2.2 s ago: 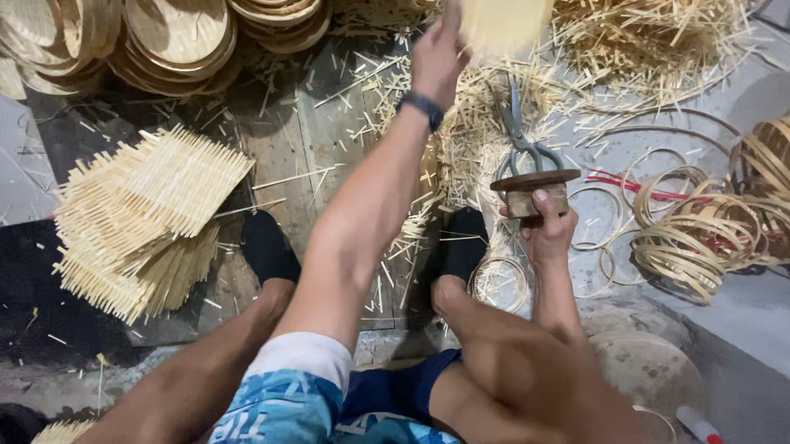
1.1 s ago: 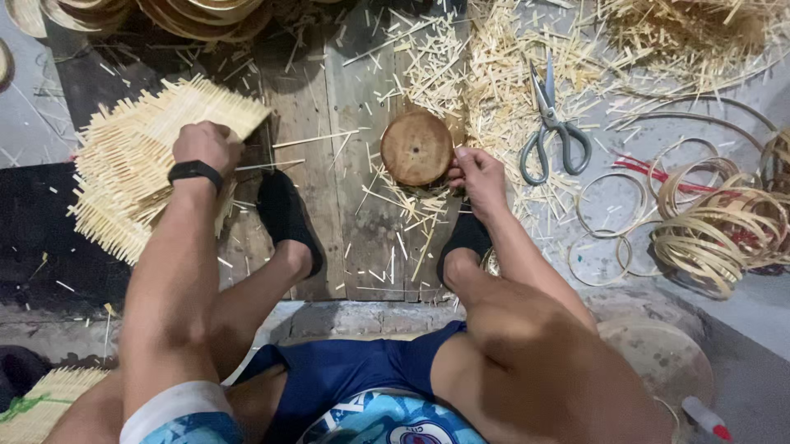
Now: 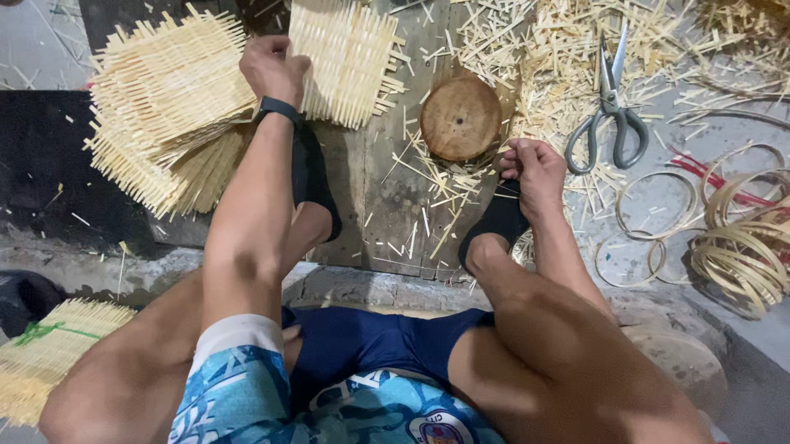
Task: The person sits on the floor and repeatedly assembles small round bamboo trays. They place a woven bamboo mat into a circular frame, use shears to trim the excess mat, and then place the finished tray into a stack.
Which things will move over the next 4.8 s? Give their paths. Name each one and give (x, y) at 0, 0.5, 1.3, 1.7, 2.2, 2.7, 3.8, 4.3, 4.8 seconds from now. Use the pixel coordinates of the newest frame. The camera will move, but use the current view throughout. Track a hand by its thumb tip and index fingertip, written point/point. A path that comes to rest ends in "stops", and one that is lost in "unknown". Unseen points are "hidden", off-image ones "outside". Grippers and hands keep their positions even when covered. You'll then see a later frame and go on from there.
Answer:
square woven bamboo mat: (343, 62) (349, 52) (460, 122) (468, 113) (484, 124) stops
thin bamboo ring: (655, 205) (655, 205) (655, 205) (655, 205) (648, 218) (660, 165) (466, 146) (512, 150) (511, 143)
left hand: (303, 57)/(286, 45) (309, 49)/(296, 36) (420, 125)/(412, 114) (414, 113)/(396, 91) (407, 88)/(395, 69) (642, 183)/(655, 160) (446, 46)/(452, 93) (486, 71)/(446, 99) (467, 77)/(472, 101)
right hand: (522, 142)/(513, 144) (524, 143)/(515, 146) (498, 132)/(505, 129) (599, 148)/(611, 144) (667, 229)/(672, 237) (661, 169)/(659, 170) (495, 92)/(499, 77) (583, 100)/(588, 147) (576, 89)/(570, 140)

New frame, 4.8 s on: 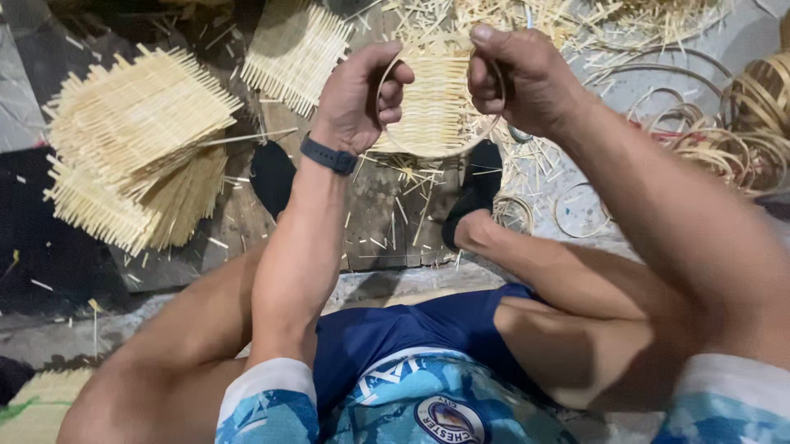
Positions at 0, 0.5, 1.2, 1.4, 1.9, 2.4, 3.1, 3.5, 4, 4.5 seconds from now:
round wooden mold with block handle: hidden hidden hidden hidden hidden hidden hidden hidden (440, 61) (423, 100)
square woven bamboo mat: (432, 99) (432, 99) (432, 99) (432, 99) (432, 99) (432, 99) (427, 106) (424, 115) (458, 57) (432, 86)
thin bamboo ring: (441, 99) (421, 111) (409, 110) (406, 114) (421, 113) (427, 118) (419, 114) (422, 121) (447, 63) (421, 102)
left hand: (390, 47)/(399, 68) (394, 55)/(387, 72) (372, 101)/(367, 96) (372, 97)/(366, 98) (377, 97)/(372, 95) (384, 99)/(381, 97) (424, 67)/(427, 61) (425, 72)/(418, 81) (427, 90)/(429, 77) (436, 122)/(412, 80)
right hand: (477, 34)/(485, 80) (450, 52)/(476, 74) (447, 104)/(453, 97) (445, 104)/(450, 100) (448, 105)/(453, 104) (454, 111)/(460, 106) (413, 152)/(411, 171) (449, 87)/(450, 102) (605, 82)/(619, 76) (532, 130)/(552, 110)

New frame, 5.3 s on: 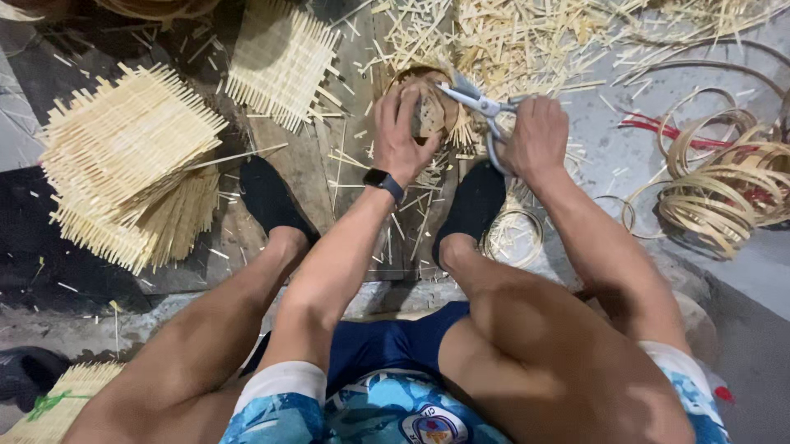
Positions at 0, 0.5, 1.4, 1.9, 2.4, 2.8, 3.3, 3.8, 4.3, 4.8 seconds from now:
round wooden mold with block handle: (426, 106) (426, 107) (420, 108) (423, 111) (425, 113) (426, 115) (424, 121) (430, 134) (427, 140) (416, 122)
square woven bamboo mat: (423, 104) (423, 104) (417, 102) (418, 103) (420, 108) (421, 111) (422, 115) (431, 125) (429, 137) (417, 123)
thin bamboo ring: (422, 105) (422, 107) (417, 105) (418, 104) (421, 110) (421, 113) (421, 115) (429, 127) (427, 139) (417, 123)
large metal shears: (489, 107) (501, 99) (494, 94) (488, 89) (483, 92) (480, 92) (494, 95) (564, 71) stops
left hand: (436, 135)/(415, 86) (430, 142)/(425, 94) (429, 132)/(417, 88) (433, 140)/(423, 91) (431, 141)/(423, 93) (420, 144)/(424, 101) (414, 141)/(433, 116) (418, 96)/(419, 87) (411, 99)/(410, 97) (399, 145)/(403, 143)
right hand: (498, 130)/(524, 113) (519, 113)/(536, 100) (511, 113)/(534, 99) (504, 113)/(533, 97) (504, 113)/(524, 94) (503, 111)/(525, 93) (522, 108)/(533, 98) (500, 119)/(515, 96) (459, 123)/(458, 125) (450, 131)/(454, 137)

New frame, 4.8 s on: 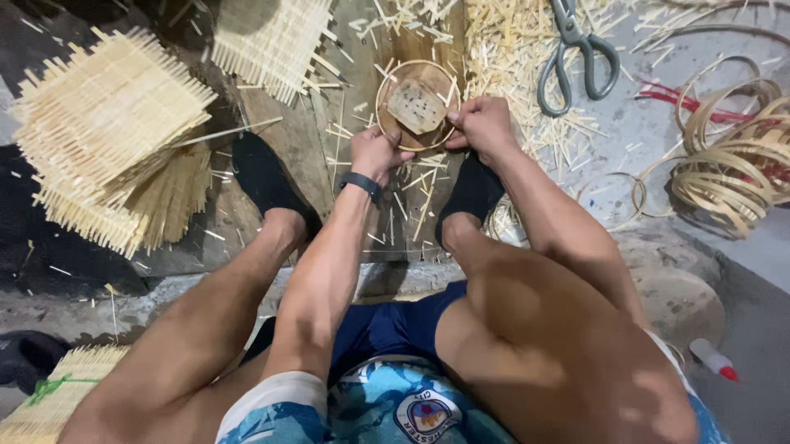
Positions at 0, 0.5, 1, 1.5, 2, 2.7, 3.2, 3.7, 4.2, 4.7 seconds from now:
round wooden mold with block handle: (416, 105) (452, 112) (555, 112) (463, 108) (432, 87) hidden hidden hidden hidden hidden
square woven bamboo mat: (417, 106) (442, 86) outside hidden hidden hidden hidden hidden hidden hidden
square woven bamboo mat: (273, 38) (273, 38) (273, 38) (273, 38) (266, 18) (412, 107) (420, 108) (424, 99) (432, 96) (430, 93)
thin bamboo ring: (417, 106) (442, 89) outside hidden hidden hidden hidden hidden hidden hidden
left hand: (398, 130)/(402, 127) (427, 91)/(428, 82) outside (448, 86)/(447, 81) (312, 69)/(283, 45) (390, 156)/(388, 112) (382, 108)/(365, 86) (407, 144)/(427, 112) (414, 149)/(431, 112) (420, 129)/(423, 86)
right hand: (452, 114)/(456, 121) (438, 134)/(455, 122) (561, 124)/(547, 112) (510, 106)/(484, 97) (466, 104)/(460, 109) (464, 105)/(474, 101) (464, 101)/(475, 97) (465, 99)/(475, 92) (467, 100)/(478, 89) (625, 195)/(641, 186)

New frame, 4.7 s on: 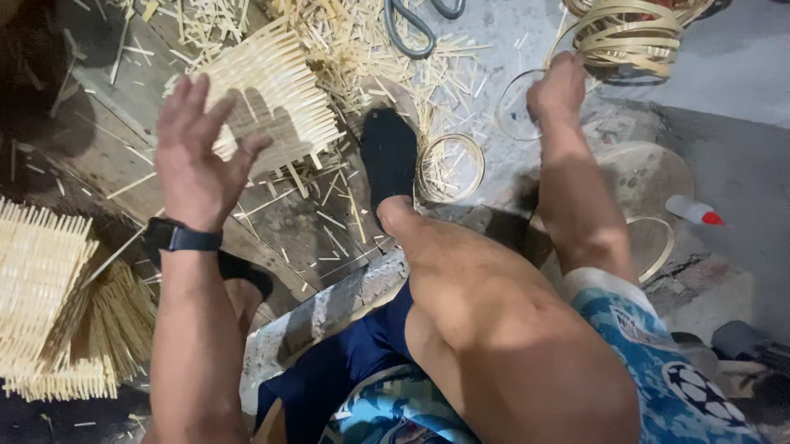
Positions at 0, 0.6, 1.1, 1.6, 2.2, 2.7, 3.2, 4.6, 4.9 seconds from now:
thin bamboo ring: (528, 106) (373, 53) (306, 144) (313, 213) (239, 168) (219, 134) (263, 92) (273, 113) (284, 106)
left hand: (268, 139)/(238, 97) (298, 71)/(320, 56) (290, 93)/(308, 95) (245, 83)/(300, 138) (179, 93)/(206, 115) (153, 92)/(177, 107) (232, 107)/(222, 100) (244, 48)/(245, 49) (255, 53)/(252, 49)
right hand: (537, 81)/(548, 63) (431, 19)/(444, 24) (308, 133)/(278, 95) (297, 144)/(284, 144) (275, 30)/(304, 72) (271, 64)/(287, 72) (309, 62)/(315, 53) (321, 107)/(336, 123) (307, 143)/(316, 158)

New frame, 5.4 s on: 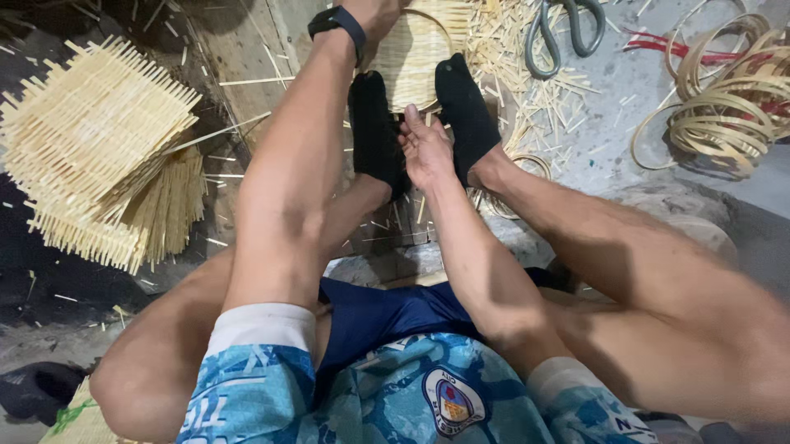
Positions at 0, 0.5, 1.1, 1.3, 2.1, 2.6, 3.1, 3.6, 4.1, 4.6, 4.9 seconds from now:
round wooden mold with block handle: hidden hidden hidden hidden (430, 47) (408, 54) (398, 40) (405, 50) stops
square woven bamboo mat: (413, 52) (413, 52) (412, 57) (412, 57) (431, 33) (403, 56) (393, 43) (403, 54) (405, 55) stops
thin bamboo ring: (409, 60) (405, 63) (402, 63) (408, 61) (430, 36) (407, 57) (394, 38) (401, 49) (404, 48) stops
large metal shears: (558, 6) (558, 6) (558, 6) (558, 6) (558, 6) outside (547, 13) (532, 58) (488, 33) (491, 21) (484, 22)
left hand: (400, 6)/(397, 13) outside outside/(397, 4) outside/(402, 3) (431, 35)/(427, 6) (404, 103)/(410, 89) (423, 80)/(387, 14) (429, 78)/(392, 27) (433, 78)/(403, 29) (414, 86)/(404, 23) (410, 96)/(423, 34)
right hand: (412, 112)/(420, 110) (406, 112)/(412, 136) (421, 88)/(423, 99) (442, 25)/(451, 26) outside (556, 62)/(583, 34) (524, 76)/(537, 56) (518, 89)/(542, 93) (513, 60)/(530, 49) (509, 52)/(532, 29) (515, 42)/(526, 28)

